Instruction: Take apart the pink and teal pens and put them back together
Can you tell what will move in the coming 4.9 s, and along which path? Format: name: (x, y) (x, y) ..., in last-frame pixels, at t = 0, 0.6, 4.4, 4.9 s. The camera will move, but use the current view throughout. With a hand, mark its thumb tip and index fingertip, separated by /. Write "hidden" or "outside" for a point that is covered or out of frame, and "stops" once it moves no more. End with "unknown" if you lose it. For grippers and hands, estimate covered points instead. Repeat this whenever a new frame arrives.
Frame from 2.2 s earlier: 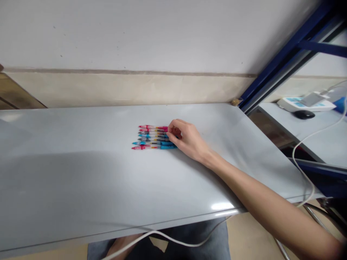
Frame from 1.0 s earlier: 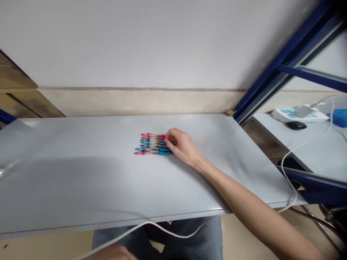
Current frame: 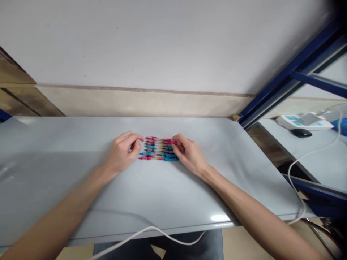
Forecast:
clear pen barrel with pink clip: (149, 158) (153, 157) (156, 148) (155, 147)
teal pen grip section: (171, 159) (167, 157) (170, 147) (168, 147)
left hand: (138, 139)/(143, 142) (149, 150)/(153, 151) (152, 148)/(154, 154) (152, 148)/(154, 153)
right hand: (174, 145)/(173, 145) (166, 154)/(167, 156) unknown

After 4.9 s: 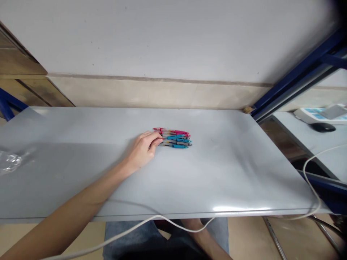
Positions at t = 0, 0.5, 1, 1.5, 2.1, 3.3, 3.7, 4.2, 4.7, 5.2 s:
teal pen grip section: (177, 138) (180, 136) (173, 134) (175, 137) (176, 138) (172, 140) (179, 136) (188, 130) (196, 124) (192, 132)
left hand: (161, 138)/(162, 144) (162, 135)/(166, 139) (155, 137)/(162, 139) (151, 144)/(159, 145) (152, 144)/(159, 146) (154, 143)/(158, 147) (163, 140)/(163, 142) (160, 139)/(167, 139) (155, 132)/(156, 138) (154, 132)/(155, 137)

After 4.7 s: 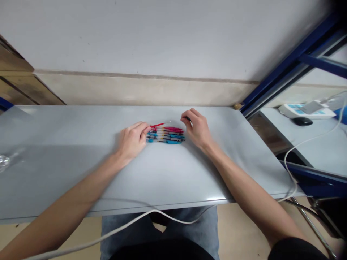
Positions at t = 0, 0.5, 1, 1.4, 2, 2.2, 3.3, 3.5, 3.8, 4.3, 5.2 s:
teal pen grip section: (188, 120) (184, 127) (175, 135) (181, 129) (181, 130) (180, 130) (179, 133) (187, 127) (189, 126) (170, 155) (172, 152)
red ink refill: (158, 125) (160, 123) (154, 117) (157, 118) (158, 119) (159, 119) (165, 137) (173, 131) (174, 129) (166, 164) (166, 161)
left hand: (149, 128)/(150, 134) (148, 128)/(149, 134) (147, 126)/(147, 132) (149, 127)/(149, 134) (150, 128)/(149, 135) (150, 129)/(150, 136) (167, 140)/(166, 145) (168, 142)/(172, 141) (164, 140)/(166, 142) (155, 139)/(156, 140) (154, 146)/(154, 151)
right hand: (184, 119)/(180, 123) (175, 123)/(173, 129) (162, 136)/(161, 138) (167, 127)/(164, 132) (167, 128)/(165, 137) (167, 127)/(165, 137) (170, 129)/(167, 135) (177, 123)/(174, 128) (179, 120)/(176, 126) (160, 158)/(163, 164) (158, 163)/(161, 163)

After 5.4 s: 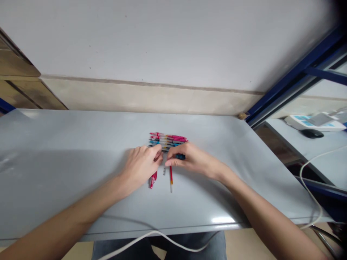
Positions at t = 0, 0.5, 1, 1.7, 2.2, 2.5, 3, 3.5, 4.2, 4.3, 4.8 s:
teal pen grip section: (181, 157) (184, 167) (187, 175) (173, 176) stops
clear pen barrel with teal clip: hidden (163, 151) (163, 151) (161, 149) (161, 148) (160, 143) (159, 144) (159, 143) hidden hidden hidden
teal pen grip section: (180, 152) (180, 152) (180, 152) (176, 150) (173, 149) (168, 144) (172, 144) (165, 143) hidden hidden hidden
left hand: (158, 155)/(156, 161) (158, 149)/(153, 156) (158, 149)/(151, 154) (166, 150)/(170, 143) (164, 149)/(167, 147) (155, 143)/(161, 146) (146, 149)/(155, 150) (146, 149)/(154, 152) (148, 147)/(155, 151) (156, 146)/(157, 150) (155, 144)/(158, 149)
right hand: (164, 166)/(171, 169) (177, 162)/(179, 169) (175, 160)/(180, 167) (173, 150)/(174, 151) (172, 148)/(174, 150) (172, 143)/(171, 147) (169, 143)/(165, 143) (167, 146)/(163, 149) (172, 146)/(163, 146) (173, 146)/(162, 146) (168, 145)/(163, 148)

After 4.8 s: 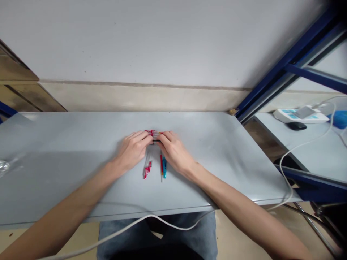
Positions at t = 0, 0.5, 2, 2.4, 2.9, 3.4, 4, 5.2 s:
teal pen grip section: hidden (175, 138) hidden (174, 145) (184, 159) (179, 165) (171, 165) (166, 166)
black ink refill: hidden (151, 131) (152, 132) (152, 131) (153, 132) (154, 132) (156, 134) (163, 153)
left hand: (148, 141)/(151, 145) (140, 134)/(144, 139) (142, 136)/(145, 142) (143, 136)/(145, 142) (144, 136)/(145, 142) (145, 137)/(146, 143) (150, 140)/(149, 146) (151, 142)/(151, 144)
right hand: (160, 141)/(155, 144) (168, 135)/(166, 139) (154, 161)/(152, 164) (169, 146)/(170, 152) (175, 152)/(175, 154) (173, 152)/(174, 154) (169, 151)/(171, 153) (163, 134)/(164, 147)

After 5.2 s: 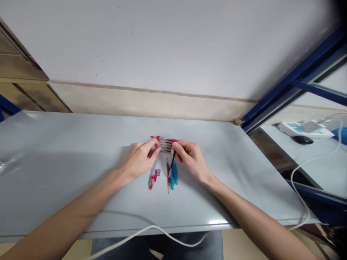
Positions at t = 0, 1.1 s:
clear pen barrel with teal clip: (157, 147) (144, 173)
black ink refill: (172, 162) (171, 182)
left hand: (158, 148)/(158, 151) (153, 153)/(152, 156)
right hand: (173, 141)/(172, 155) (167, 157)/(175, 167)

